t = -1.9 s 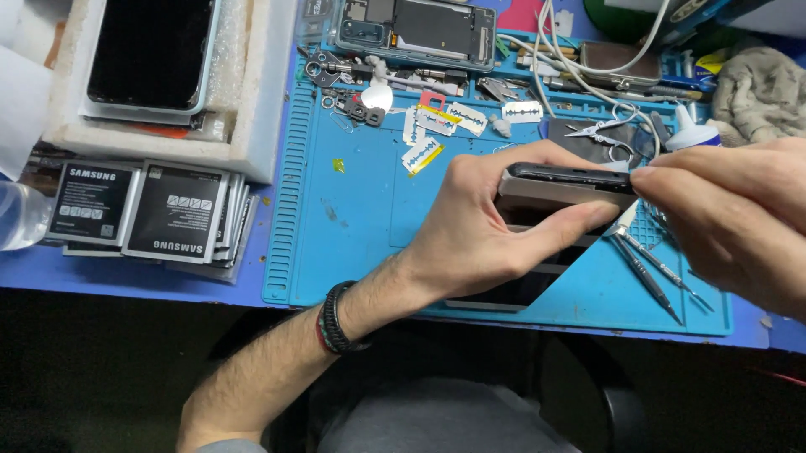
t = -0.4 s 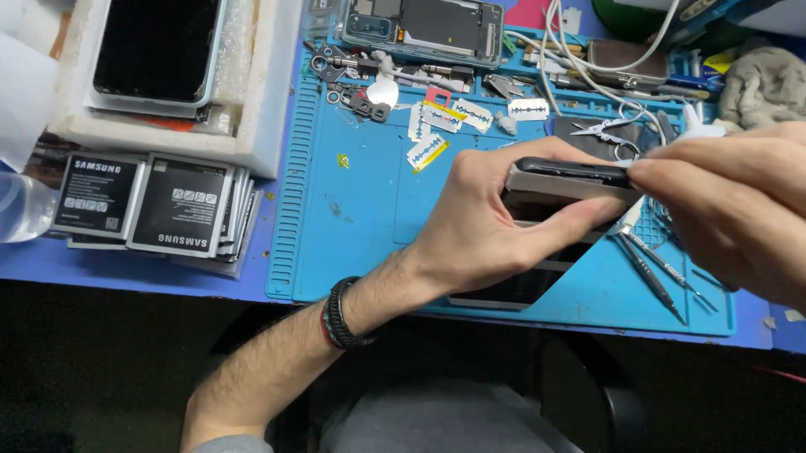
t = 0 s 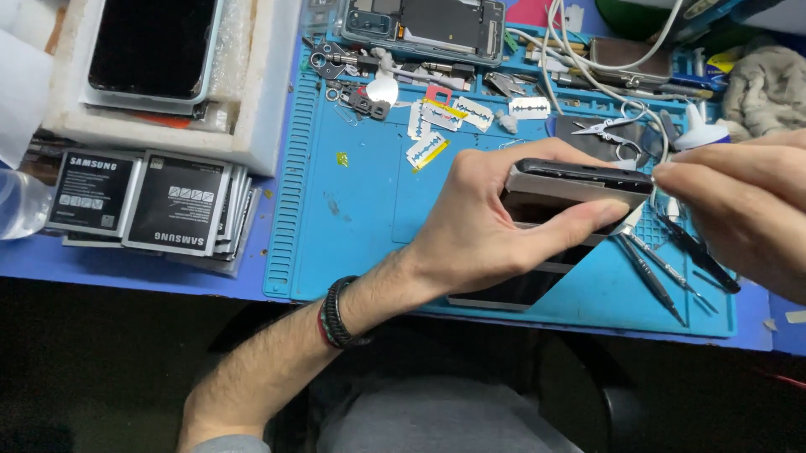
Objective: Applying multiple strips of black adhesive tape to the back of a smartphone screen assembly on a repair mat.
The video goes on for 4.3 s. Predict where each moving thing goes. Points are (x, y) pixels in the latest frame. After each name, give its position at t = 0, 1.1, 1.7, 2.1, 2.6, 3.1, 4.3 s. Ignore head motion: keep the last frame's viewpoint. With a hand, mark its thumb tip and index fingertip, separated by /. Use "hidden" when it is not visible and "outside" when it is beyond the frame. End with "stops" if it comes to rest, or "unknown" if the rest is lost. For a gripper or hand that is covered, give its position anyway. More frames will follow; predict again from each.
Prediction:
right hand: (673, 203)/(659, 173) (646, 197)/(612, 167) (640, 185)/(604, 165) (644, 208)/(596, 162) (665, 193)/(653, 166) (653, 199)/(630, 161) (669, 199)/(645, 168)

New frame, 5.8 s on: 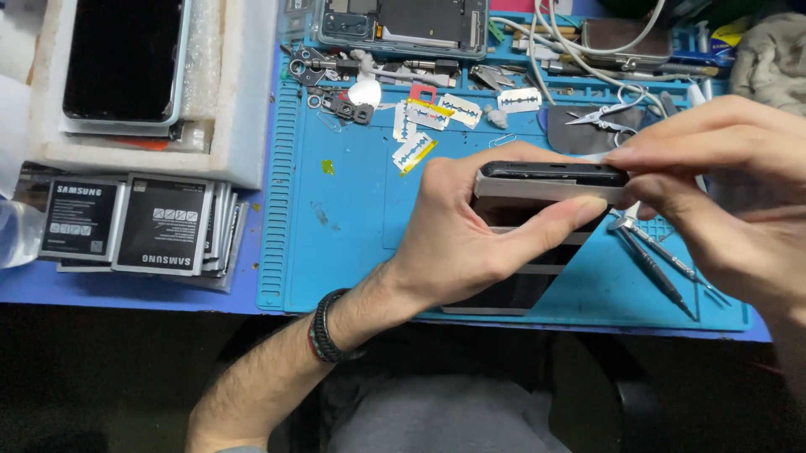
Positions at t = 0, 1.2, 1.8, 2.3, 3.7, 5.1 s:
right hand: (627, 168)/(622, 153) (628, 178)/(624, 161) (608, 177)/(620, 172) (599, 182)/(624, 174) (639, 138)/(653, 151) (623, 187)/(589, 158)

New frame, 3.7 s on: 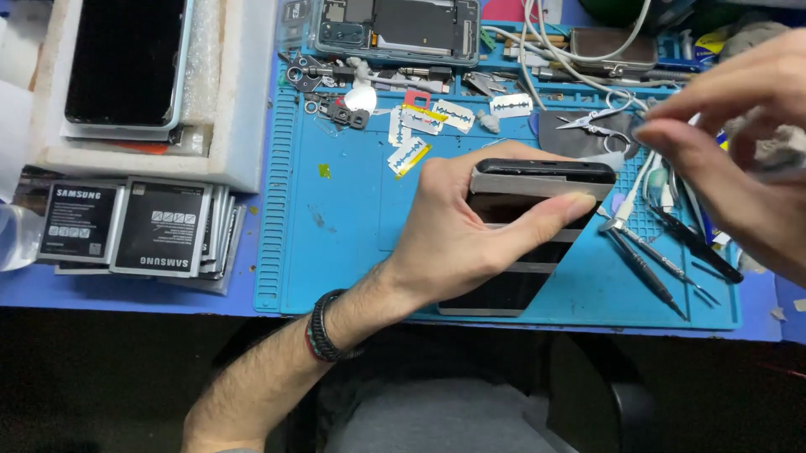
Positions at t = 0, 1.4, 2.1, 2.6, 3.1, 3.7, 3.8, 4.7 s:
black smartphone with tape strips: (524, 220) (518, 221) (518, 220) (510, 219) (505, 217) (507, 225) stops
left hand: (580, 201)/(571, 173) (572, 205)/(568, 175) (574, 210)/(574, 175) (564, 217)/(541, 195) (545, 218)/(504, 215) (562, 226)/(533, 214) (569, 218)/(568, 183) (570, 222)/(567, 184)
right hand: (624, 138)/(638, 151) (607, 183)/(575, 156) (603, 190)/(572, 162) (567, 190)/(530, 158) (565, 198)/(529, 160) (555, 205)/(525, 163) (641, 192)/(601, 162) (612, 197)/(593, 160)

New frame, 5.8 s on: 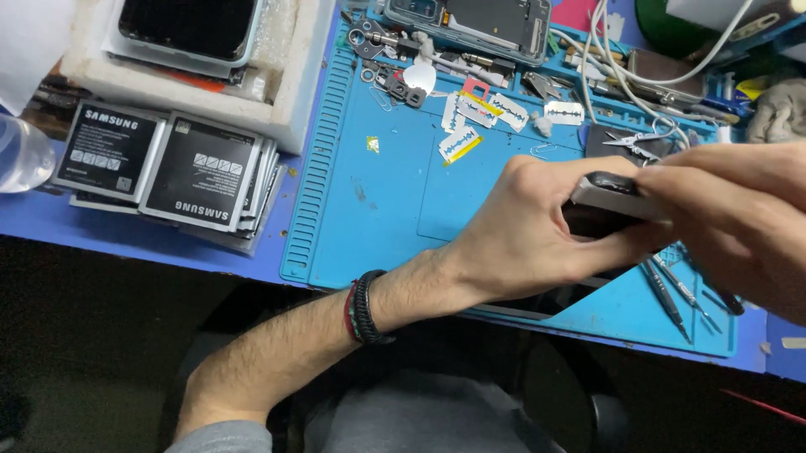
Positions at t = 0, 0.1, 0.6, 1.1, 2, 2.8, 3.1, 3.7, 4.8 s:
left hand: (661, 238)/(659, 195) (671, 240)/(662, 208) (662, 235)/(627, 222) (657, 236)/(626, 220) (654, 237)/(623, 218) (638, 234)/(590, 224) (645, 232)/(618, 216) (665, 236)/(656, 202) (662, 226)/(654, 195)
right hand: (661, 218)/(650, 171) (673, 226)/(657, 172) (651, 213)/(626, 167) (646, 234)/(618, 164) (649, 222)/(638, 176) (641, 228)/(632, 177) (622, 215)/(603, 168) (666, 227)/(665, 178) (677, 203)/(670, 170)

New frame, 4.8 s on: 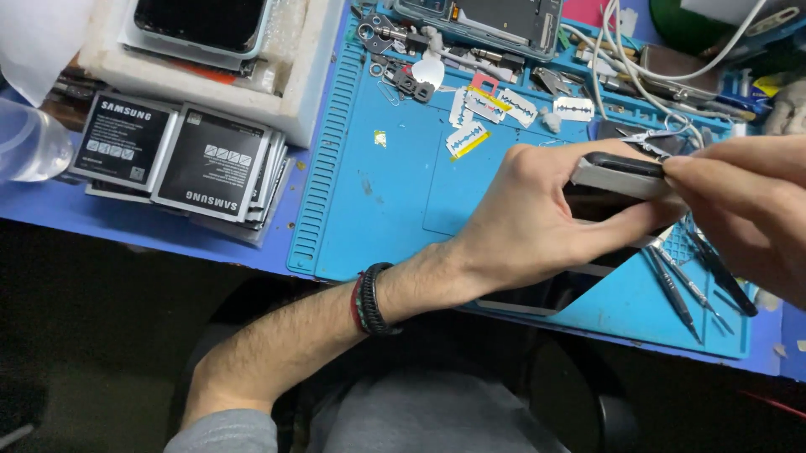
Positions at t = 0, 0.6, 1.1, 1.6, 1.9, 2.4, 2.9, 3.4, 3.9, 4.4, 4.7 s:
left hand: (668, 219)/(660, 188) (648, 227)/(611, 207) (641, 226)/(610, 203) (652, 225)/(634, 208) (660, 226)/(610, 220) (662, 225)/(639, 207) (639, 223)/(644, 170) (660, 223)/(626, 213) (650, 218)/(641, 185) (659, 218)/(652, 192) (660, 222)/(633, 208)
right hand: (685, 197)/(678, 164) (651, 209)/(636, 161) (636, 213)/(621, 160) (634, 206)/(618, 158) (635, 204)/(619, 160) (654, 208)/(639, 161) (629, 193)/(610, 148) (654, 206)/(640, 153) (683, 214)/(678, 167) (667, 209)/(666, 160) (650, 205)/(630, 156)

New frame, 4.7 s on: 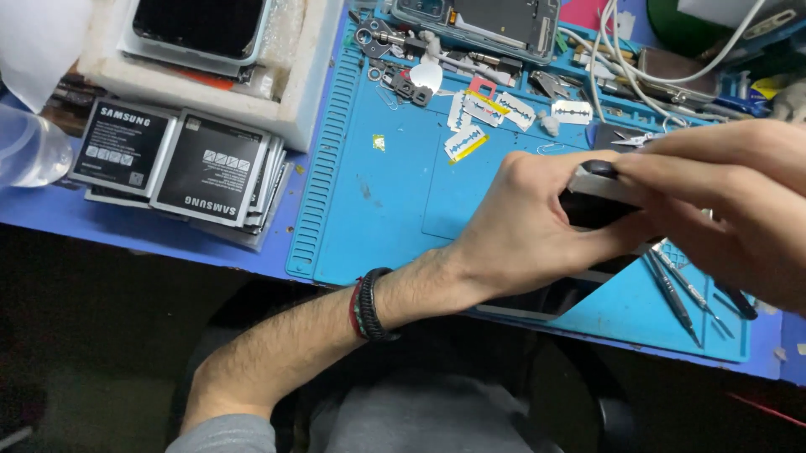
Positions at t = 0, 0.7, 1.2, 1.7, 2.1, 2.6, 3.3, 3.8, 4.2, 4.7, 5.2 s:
black smartphone with tape strips: (592, 219) (587, 223) (579, 217) (603, 221) (599, 223) (604, 227) (685, 234) (631, 137) (604, 155) (600, 168) (612, 199)
left hand: (656, 224)/(629, 211) (646, 230)/(625, 208) (622, 231)/(577, 220) (672, 220)/(670, 179) (659, 226)/(646, 209) (678, 215)/(672, 195) (711, 286)/(664, 246) (642, 144)/(609, 104) (630, 144)/(601, 105) (651, 160)/(626, 132) (619, 127)/(628, 113)
right hand: (646, 207)/(625, 158) (635, 203)/(615, 159) (642, 196)/(625, 151) (742, 223)/(720, 164) (693, 212)/(673, 166) (724, 207)/(716, 167) (742, 179)/(752, 164) (664, 243)/(724, 200) outside/(762, 173) (595, 227)/(652, 167) (663, 209)/(642, 191)

